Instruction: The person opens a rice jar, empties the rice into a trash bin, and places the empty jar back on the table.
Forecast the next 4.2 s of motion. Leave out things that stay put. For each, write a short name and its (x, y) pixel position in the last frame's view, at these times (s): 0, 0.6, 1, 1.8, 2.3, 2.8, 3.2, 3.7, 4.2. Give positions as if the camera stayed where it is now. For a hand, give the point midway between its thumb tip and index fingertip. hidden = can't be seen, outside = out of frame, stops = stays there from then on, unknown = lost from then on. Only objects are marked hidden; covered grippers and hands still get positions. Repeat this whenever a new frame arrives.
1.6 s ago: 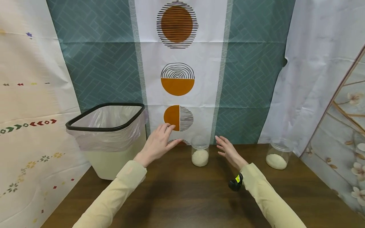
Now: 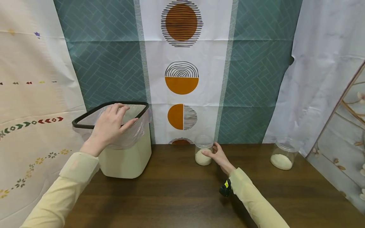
pale green trash bin with black rim and liner: (117, 140) (117, 140) (117, 140) (118, 139) (119, 139) (123, 139) (126, 139) (130, 138) (137, 138)
left hand: (130, 114) (92, 114) (89, 120) (82, 126) (84, 127) (90, 126) (93, 126) (98, 126) (107, 124)

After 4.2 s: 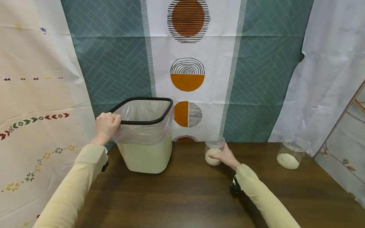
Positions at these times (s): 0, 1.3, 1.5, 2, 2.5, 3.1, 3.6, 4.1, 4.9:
pale green trash bin with black rim and liner: (143, 136) (157, 135) (158, 135) (164, 135) (170, 135) (178, 133) (183, 133) (189, 132) (200, 133)
clear plastic rice jar: (214, 151) (224, 150) (225, 151) (228, 150) (230, 149) (232, 147) (232, 148) (230, 148) (228, 150)
clear round screw lid: (215, 140) (225, 140) (226, 139) (228, 138) (230, 137) (232, 135) (231, 136) (228, 136) (225, 140)
left hand: (112, 121) (128, 120) (130, 120) (138, 120) (145, 119) (155, 118) (162, 117) (169, 117) (183, 118)
right hand: (213, 148) (223, 147) (224, 147) (225, 147) (227, 146) (229, 145) (230, 146) (227, 146) (225, 151)

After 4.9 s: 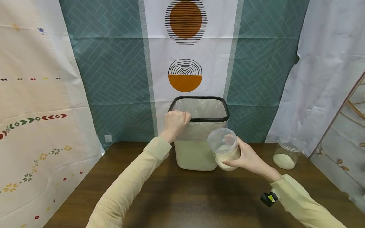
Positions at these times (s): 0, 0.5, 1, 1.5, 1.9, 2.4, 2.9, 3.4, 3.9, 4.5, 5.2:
pale green trash bin with black rim and liner: (198, 133) (205, 133) (210, 133) stops
clear round screw lid: (222, 140) (224, 142) (224, 143) (224, 142) (221, 141) (217, 140) (214, 141) (213, 140) (214, 138) stops
left hand: (181, 119) (190, 119) (197, 119) (203, 117) (208, 123) (209, 136) (209, 143) (209, 142) (210, 139) (211, 135) (210, 134)
right hand: (223, 150) (224, 151) (225, 152) (227, 152) (224, 151) (223, 149) (221, 148) (219, 148) (219, 146) (219, 143) (218, 143)

